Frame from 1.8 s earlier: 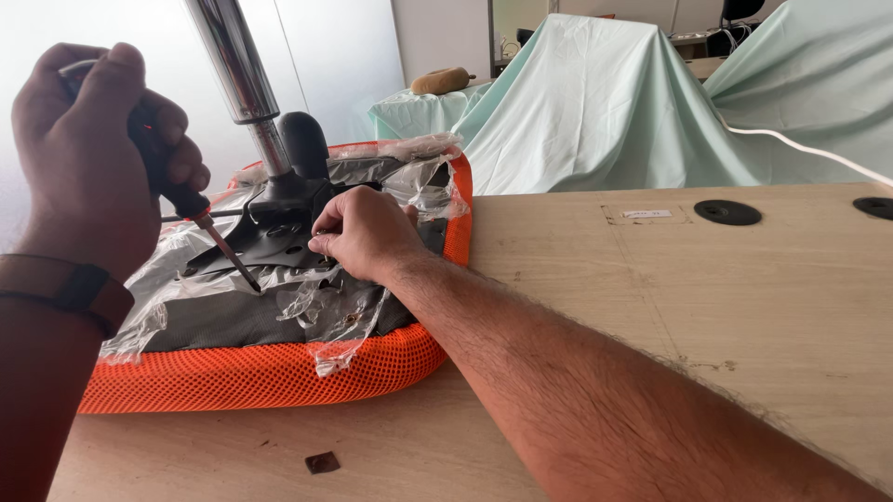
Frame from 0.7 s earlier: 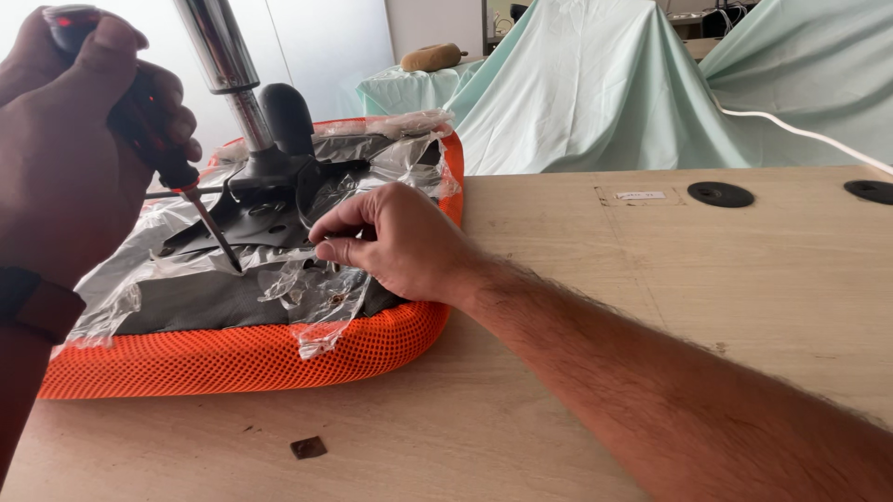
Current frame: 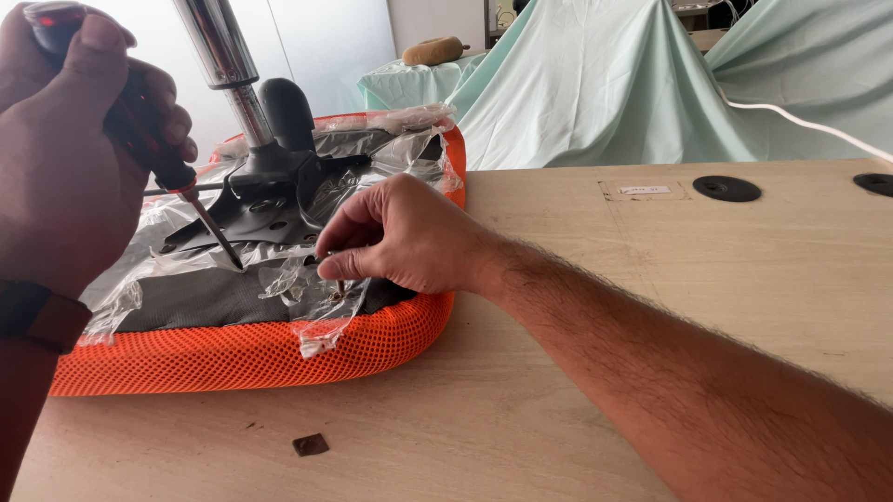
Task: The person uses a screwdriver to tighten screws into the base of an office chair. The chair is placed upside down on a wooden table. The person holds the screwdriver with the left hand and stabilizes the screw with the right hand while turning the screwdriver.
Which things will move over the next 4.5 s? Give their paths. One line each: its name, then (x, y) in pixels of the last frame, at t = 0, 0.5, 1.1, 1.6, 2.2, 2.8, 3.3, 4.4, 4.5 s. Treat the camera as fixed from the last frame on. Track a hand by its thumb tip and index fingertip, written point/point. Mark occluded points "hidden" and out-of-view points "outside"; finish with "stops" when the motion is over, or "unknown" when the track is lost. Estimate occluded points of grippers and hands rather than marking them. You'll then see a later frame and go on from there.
black and red screwdriver: (163, 159) (170, 157) (157, 135) (217, 126) (211, 118) (209, 123) (238, 120) (252, 119) (257, 121)
metal screw: (338, 284) (336, 291) (324, 264) (323, 269) (322, 270) (322, 270) (323, 271) (334, 286) (333, 287)
left hand: (95, 30)/(116, 55) (109, 40)/(126, 59) (102, 19)/(147, 48) outside/(158, 33) outside outside outside outside outside
right hand: (327, 276)/(328, 259) (319, 285)/(318, 267) (316, 290)/(315, 261) (318, 295)/(320, 274) (317, 297)/(318, 271) (316, 296)/(316, 272) (313, 299)/(321, 275) (301, 240)/(289, 242) (301, 228)/(282, 230)

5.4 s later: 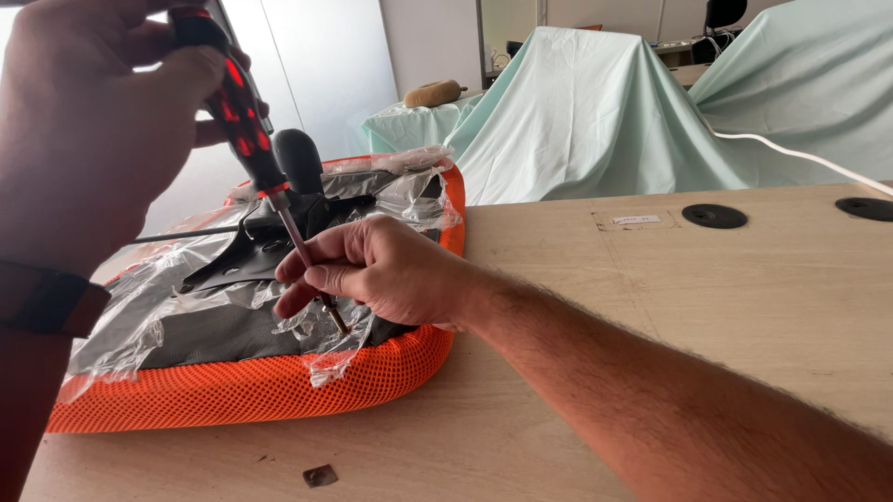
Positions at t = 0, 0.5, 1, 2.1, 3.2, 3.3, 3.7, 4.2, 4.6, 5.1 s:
black and red screwdriver: (262, 167) (260, 170) (259, 167) (270, 172) (279, 173) stops
left hand: (213, 53)/(221, 10) (216, 30)/(220, 17) (207, 30)/(214, 10) (219, 60)/(201, 32) (271, 63)/(245, 10) (249, 64)/(235, 9) (228, 72)/(246, 55) (244, 47)/(224, 9) (266, 69)/(226, 11) (263, 57)/(225, 7)
right hand: (305, 280)/(278, 277) (303, 276)/(282, 277) (296, 287)/(304, 279) (301, 278)/(310, 271) (292, 288)/(302, 288) (297, 274)/(283, 271) (294, 291)/(314, 290) (299, 277)/(284, 286) (293, 296)/(314, 296) (301, 290)/(311, 284)

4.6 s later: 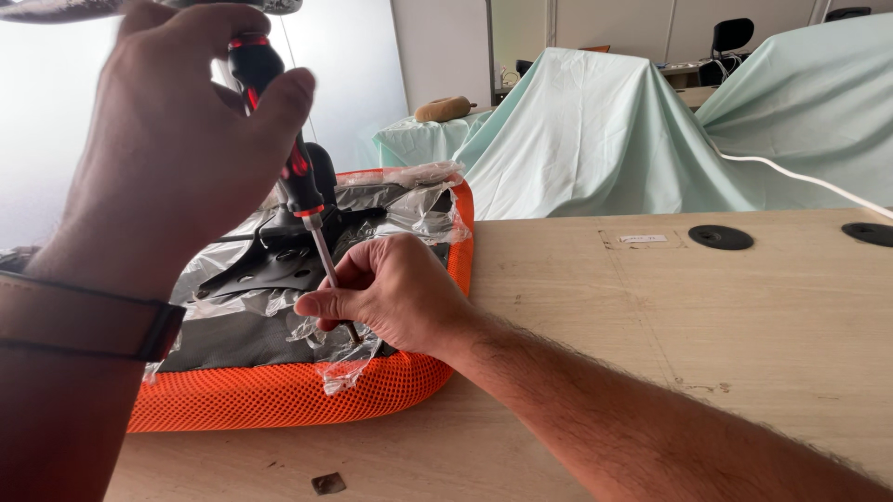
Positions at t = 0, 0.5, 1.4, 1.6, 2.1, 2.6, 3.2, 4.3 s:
black and red screwdriver: (301, 190) (295, 191) (288, 194) (277, 196) (290, 194) (289, 195) (288, 196) (278, 200)
left hand: (292, 88)/(258, 34) (292, 78)/(258, 31) (247, 72)/(242, 44) (246, 77)/(222, 43) (291, 107)/(241, 33) (280, 92)/(252, 49) (248, 98)/(238, 38) (266, 109)/(225, 59)
right hand: (305, 306)/(324, 306) (313, 300)/(322, 294) (318, 273)/(296, 288) (310, 277)/(304, 284) (297, 299)/(325, 287) (305, 282)/(295, 288) (315, 274)/(299, 287) (300, 284)/(297, 287)

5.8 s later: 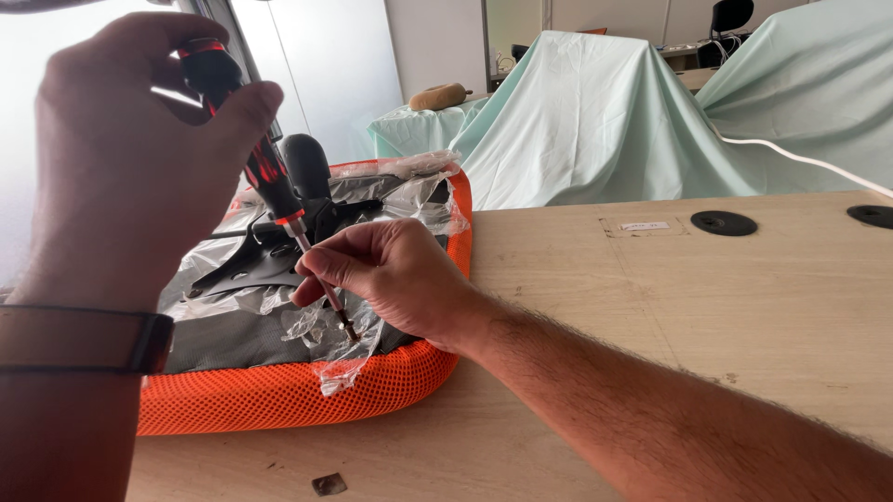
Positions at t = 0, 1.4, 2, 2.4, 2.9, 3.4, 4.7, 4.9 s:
left hand: (258, 95)/(212, 45) (199, 101)/(207, 42) (241, 106)/(211, 35) (210, 93)/(164, 46) (221, 77)/(196, 51) (216, 75)/(194, 43) (253, 102)/(217, 54) (229, 70)/(195, 23)
right hand: (310, 263)/(301, 272) (301, 286)/(316, 276) (305, 267)/(291, 278) (295, 265)/(289, 272) (293, 284)/(305, 278) (295, 287)/(305, 280) (307, 301)/(328, 288) (309, 280)/(290, 277)

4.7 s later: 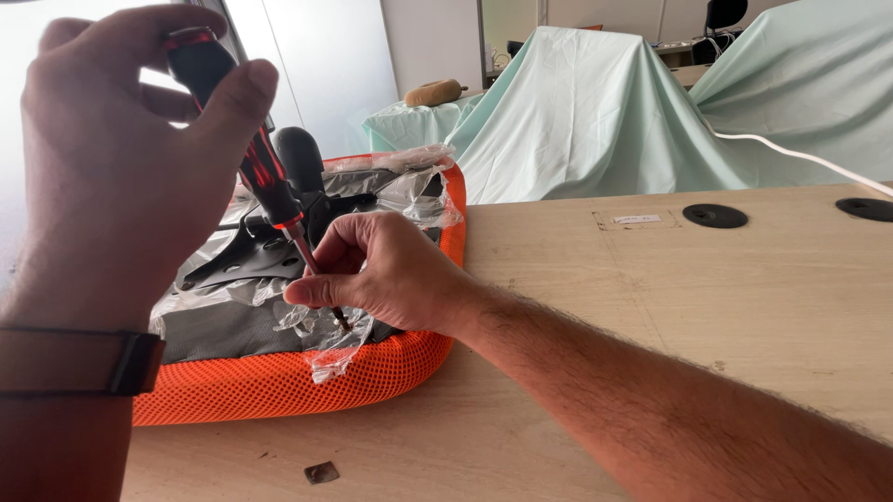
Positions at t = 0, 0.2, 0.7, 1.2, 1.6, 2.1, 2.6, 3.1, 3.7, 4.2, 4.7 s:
black and red screwdriver: (274, 197) (256, 196) (272, 194) (272, 197) (268, 193) (277, 190) (267, 194) (260, 199) (271, 194) (275, 191) (295, 186)
left hand: (242, 94)/(205, 45) (217, 61)/(182, 13) (227, 80)/(207, 29) (239, 82)/(214, 33) (237, 98)/(196, 30) (241, 103)/(230, 15) (216, 79)/(212, 34) (209, 67)/(187, 39) (249, 92)/(201, 43) (245, 91)/(218, 21) (264, 89)/(237, 20)
right hand: (301, 296)/(323, 283) (302, 275)/(284, 272) (300, 291)/(295, 276) (303, 288)/(309, 282) (306, 284)/(297, 279) (314, 292)/(293, 283) (307, 299)/(300, 288) (303, 303)/(314, 291) (307, 289)/(302, 282) (315, 291)/(300, 288) (312, 306)/(310, 295)

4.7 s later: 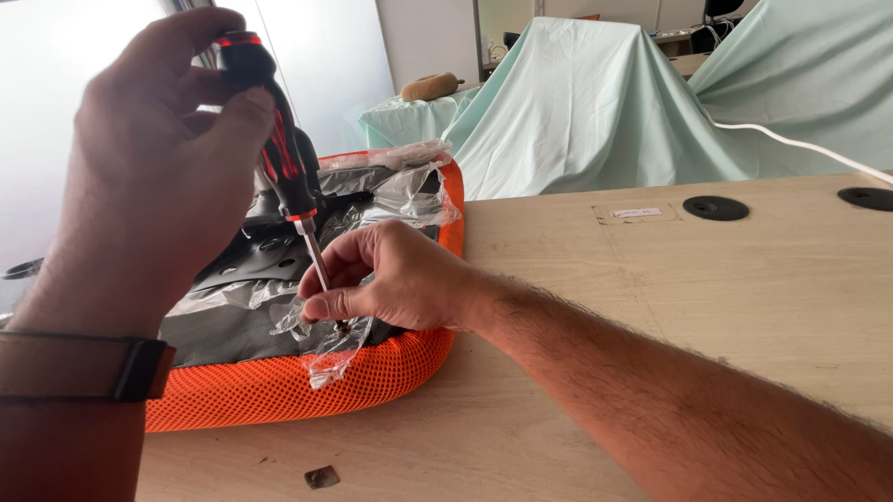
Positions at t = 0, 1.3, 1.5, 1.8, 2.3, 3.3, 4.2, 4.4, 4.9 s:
black and red screwdriver: (293, 192) (272, 203) (275, 202) (275, 200) (263, 203) (256, 205) (263, 203) (275, 203) (268, 200)
left hand: (261, 97)/(234, 29) (230, 101)/(207, 18) (223, 87)/(229, 18) (238, 103)/(233, 17) (253, 114)/(198, 30) (163, 49)/(195, 22) (167, 68)/(206, 14) (219, 83)/(222, 47) (205, 73)/(215, 23)
right hand: (311, 312)/(310, 301) (313, 305)/(301, 292) (314, 303)/(303, 295) (311, 306)/(304, 296) (288, 302)/(311, 275) (290, 312)/(324, 295) (293, 308)/(315, 299) (299, 299)/(293, 299) (291, 301)/(301, 295)

